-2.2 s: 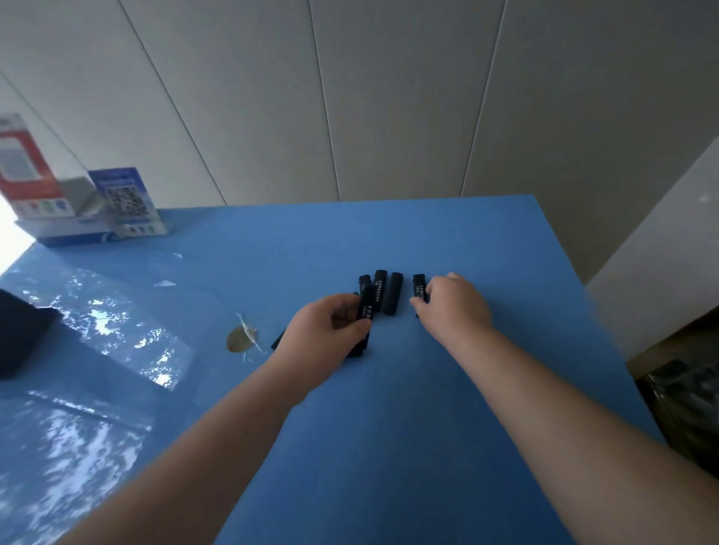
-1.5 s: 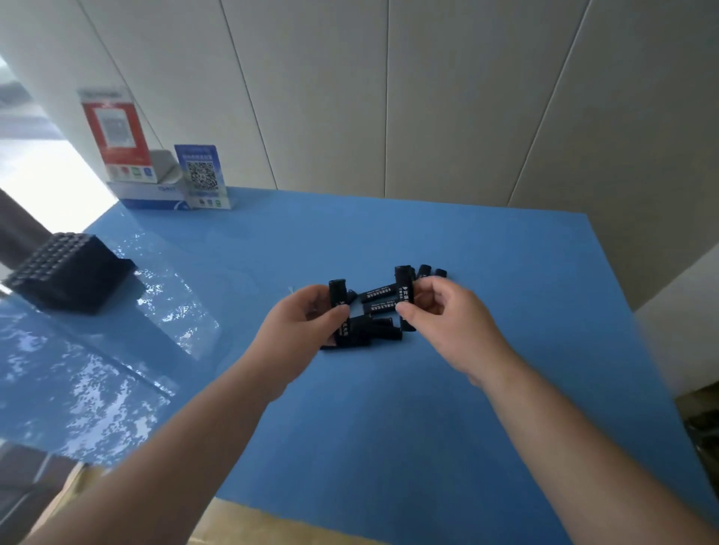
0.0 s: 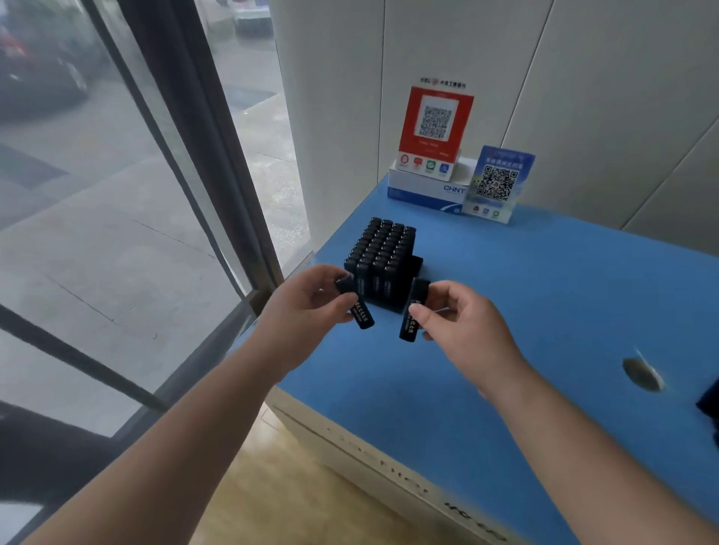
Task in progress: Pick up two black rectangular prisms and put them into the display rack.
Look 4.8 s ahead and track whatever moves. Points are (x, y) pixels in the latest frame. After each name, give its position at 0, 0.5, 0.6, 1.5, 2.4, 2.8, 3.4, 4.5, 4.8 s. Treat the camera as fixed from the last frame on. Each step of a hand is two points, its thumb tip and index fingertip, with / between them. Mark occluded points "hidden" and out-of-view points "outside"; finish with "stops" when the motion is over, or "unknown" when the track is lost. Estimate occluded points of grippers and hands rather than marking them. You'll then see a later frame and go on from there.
black rectangular lighter: (355, 302) (371, 260) (369, 265) (364, 272) hidden hidden hidden hidden hidden
black rectangular lighter: (413, 309) (405, 274) (402, 271) (385, 281) hidden hidden hidden hidden hidden
left hand: (352, 297)/(354, 285) (373, 260)/(380, 249) (372, 266)/(379, 257) (369, 282)/(368, 271) (450, 294)/(459, 277) (640, 500)/(654, 430) outside outside outside
right hand: (412, 303)/(414, 300) (404, 276)/(406, 265) (401, 274)/(402, 264) (388, 289)/(384, 275) (526, 373)/(553, 355) outside outside outside outside

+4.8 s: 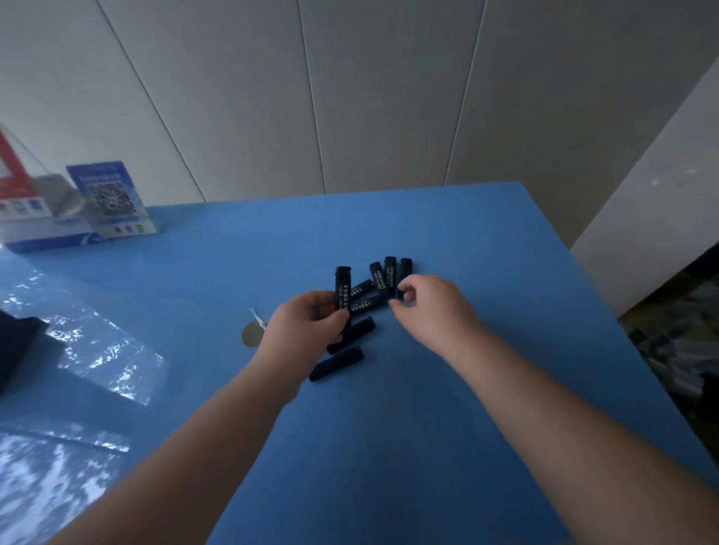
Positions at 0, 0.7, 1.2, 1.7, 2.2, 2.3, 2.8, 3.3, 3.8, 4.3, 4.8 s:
black rectangular lighter: (343, 294) (317, 285) (236, 334) outside outside outside outside outside outside stops
black rectangular lighter: (379, 276) (385, 269) (322, 323) (82, 433) outside outside outside (13, 328) (14, 332) (8, 319) (17, 310)
left hand: (342, 311)/(347, 298) (324, 296)/(325, 294) (238, 332)/(244, 327) outside outside outside outside outside outside outside outside
right hand: (394, 300)/(401, 294) (386, 279)/(390, 283) (315, 334)/(314, 321) (50, 442)/(49, 435) outside outside outside outside (3, 327)/outside (0, 321)/outside outside

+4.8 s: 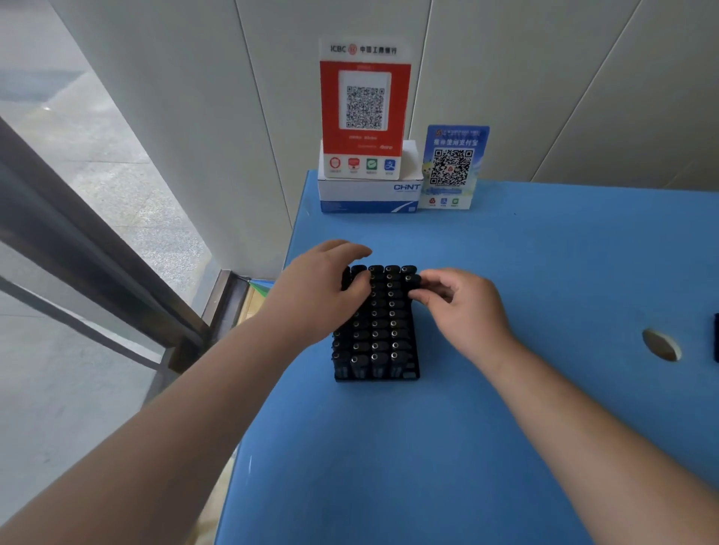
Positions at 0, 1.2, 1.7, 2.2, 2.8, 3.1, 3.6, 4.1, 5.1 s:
black rectangular lighter: outside outside outside outside outside outside outside outside (541, 531)
black rectangular lighter: outside outside outside outside outside outside outside outside (639, 501)
left hand: (366, 268)/(371, 246) (621, 460)/(608, 376) outside outside outside outside outside outside (534, 527)/(529, 499)
right hand: (411, 294)/(408, 283) outside outside outside outside outside outside outside (652, 502)/(650, 495)

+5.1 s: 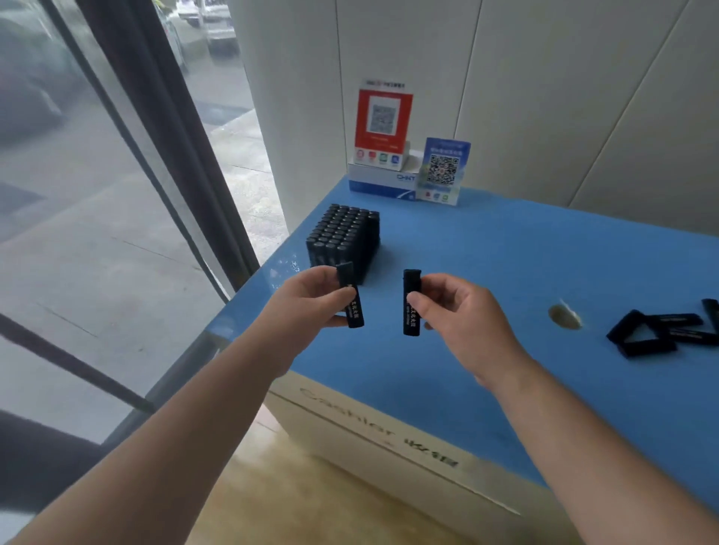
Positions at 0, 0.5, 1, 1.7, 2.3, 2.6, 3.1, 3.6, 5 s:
black rectangular lighter: (351, 294) (321, 240) (363, 203) (373, 220) (373, 215) hidden hidden hidden hidden
black rectangular lighter: (412, 302) (382, 254) (387, 232) (387, 238) (380, 229) (377, 232) (376, 236) hidden hidden
left hand: (349, 294)/(355, 287) (319, 229)/(327, 232) (362, 200)/(365, 189) (372, 216)/(372, 217) (372, 213)/(370, 213) (352, 207)/(362, 202) (349, 213)/(360, 202) (387, 246)/(400, 223) (699, 397)/(713, 359)
right hand: (412, 295)/(410, 289) (381, 247)/(379, 241) (386, 229)/(384, 222) (387, 235)/(388, 228) (382, 231)/(381, 223) (376, 238)/(373, 230) (377, 247)/(381, 243) (447, 290)/(470, 276) outside

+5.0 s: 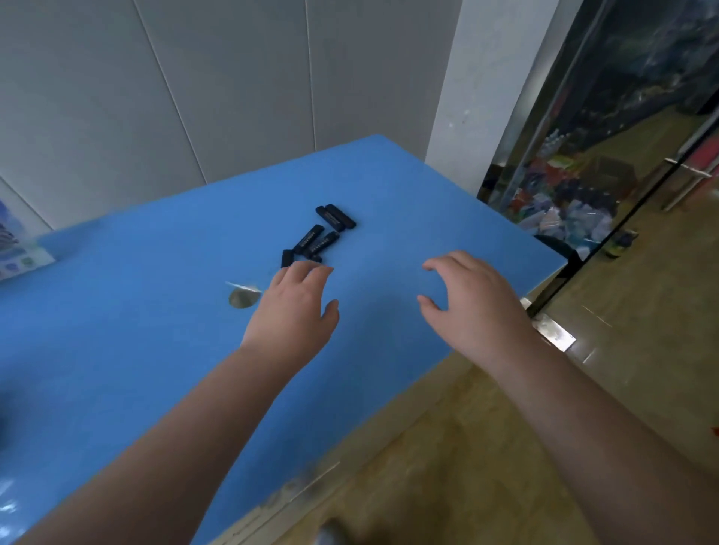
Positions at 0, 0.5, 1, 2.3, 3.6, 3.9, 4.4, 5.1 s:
black rectangular lighter: (313, 258) (313, 258) (316, 271) (232, 286) outside outside outside hidden
black rectangular lighter: (322, 243) (322, 243) (321, 245) (304, 244) outside outside outside outside
left hand: (334, 300)/(324, 265) (309, 269)/(306, 273) (317, 268)/(315, 268) (240, 278)/(244, 269) outside outside outside outside
right hand: (421, 292)/(426, 262) (372, 248)/(368, 230) (343, 235)/(334, 229) (300, 230)/(302, 236) outside outside outside outside

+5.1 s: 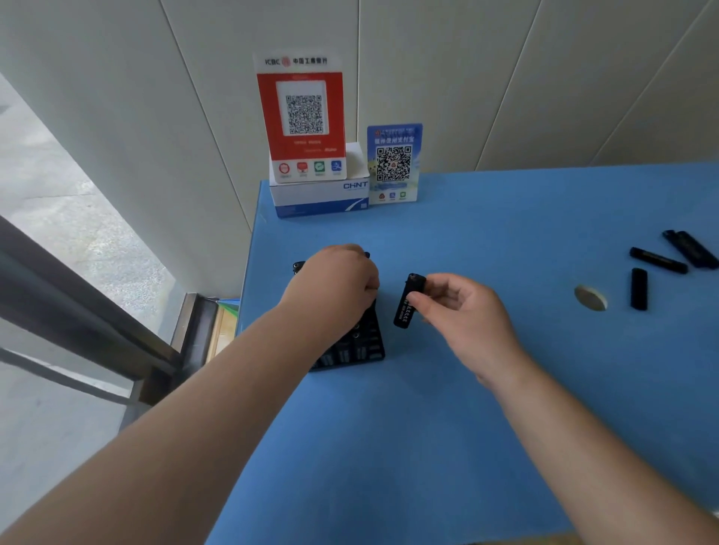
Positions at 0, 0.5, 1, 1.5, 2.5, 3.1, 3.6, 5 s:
black rectangular lighter: (409, 300) (377, 299) (376, 300) hidden hidden hidden hidden hidden
black rectangular lighter: (639, 289) (639, 289) (639, 289) (639, 289) (639, 289) (639, 289) (648, 283) (686, 273)
black rectangular lighter: (658, 261) (658, 261) (658, 261) (658, 261) (658, 261) (658, 261) (658, 261) outside
left hand: (369, 281)/(370, 289) (339, 277)/(350, 270) (330, 283)/(342, 267) (473, 339)/(483, 314) outside (715, 317)/(689, 284) (663, 289)/(643, 268) (706, 273)/(699, 256)
right hand: (410, 298)/(412, 291) (380, 306)/(373, 298) (391, 320)/(393, 307) (605, 357)/(615, 328) outside outside outside outside

